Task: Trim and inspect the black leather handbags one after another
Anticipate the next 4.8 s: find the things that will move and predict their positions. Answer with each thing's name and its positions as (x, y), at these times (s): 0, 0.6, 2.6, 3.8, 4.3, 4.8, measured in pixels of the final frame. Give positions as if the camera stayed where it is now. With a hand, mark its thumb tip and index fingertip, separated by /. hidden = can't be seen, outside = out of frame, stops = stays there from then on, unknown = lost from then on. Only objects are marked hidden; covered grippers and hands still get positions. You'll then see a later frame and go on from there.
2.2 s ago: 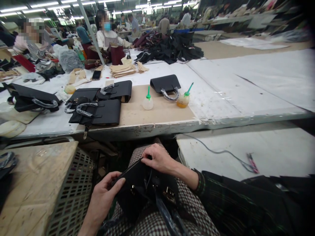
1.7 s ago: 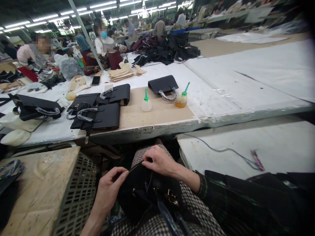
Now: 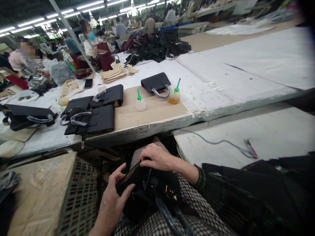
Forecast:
black leather handbag: (147, 193) (148, 192) (128, 172) (141, 161) (146, 162) (138, 178)
left hand: (130, 184)/(123, 169) (130, 178)/(127, 184) unknown
right hand: (141, 165)/(143, 164) (142, 163)/(143, 164) (139, 164)/(137, 162) (144, 154)/(143, 157) unknown

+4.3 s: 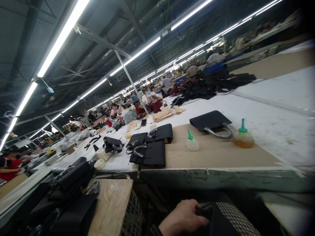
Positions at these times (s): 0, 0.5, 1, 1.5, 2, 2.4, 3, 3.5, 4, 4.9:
black leather handbag: (212, 224) outside outside outside outside outside outside outside outside outside
left hand: (211, 228)/(206, 219) (205, 224)/(205, 222) (191, 228)/(192, 231) (199, 225)/(205, 212) (208, 221)/(201, 219) (208, 218)/(202, 221) (210, 231)/(202, 231) (208, 226)/(201, 229) (208, 218)/(200, 223) (208, 217)/(198, 221)

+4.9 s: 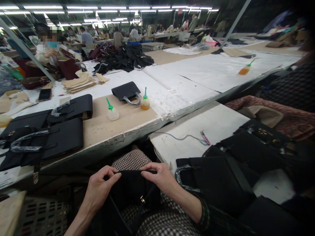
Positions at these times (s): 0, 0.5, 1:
right hand: (143, 174)/(140, 172) (131, 179)/(138, 180) (122, 178)/(132, 179)

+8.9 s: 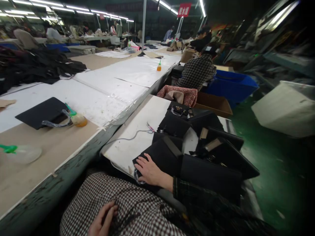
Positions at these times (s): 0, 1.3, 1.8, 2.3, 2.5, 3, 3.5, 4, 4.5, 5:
black leather handbag: (160, 161) outside outside outside outside outside outside outside outside outside
right hand: (138, 181)/(135, 167) (35, 210)/(34, 225) (52, 198)/(61, 210) (44, 213)/(49, 232) (42, 211)/(51, 228) (96, 191)/(92, 196) (53, 225)/(23, 235) outside outside outside

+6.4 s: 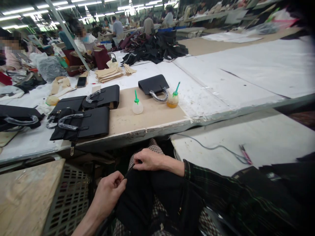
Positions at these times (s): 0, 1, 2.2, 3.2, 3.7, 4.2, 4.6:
black leather handbag: (157, 199) (158, 192) (156, 197) (159, 184) (161, 184) (164, 187) (164, 188)
left hand: (127, 178)/(122, 187) (136, 169)/(132, 174) (135, 180)/(137, 177) (154, 166)/(150, 168) (153, 168)/(158, 168) (166, 169)/(166, 171) (164, 174)/(162, 178)
right hand: (136, 167)/(138, 167) (140, 164)/(142, 163) (196, 188)/(193, 185) (185, 176)/(178, 169) (183, 174)/(179, 164) (182, 178)/(177, 167) (181, 178)/(176, 167)

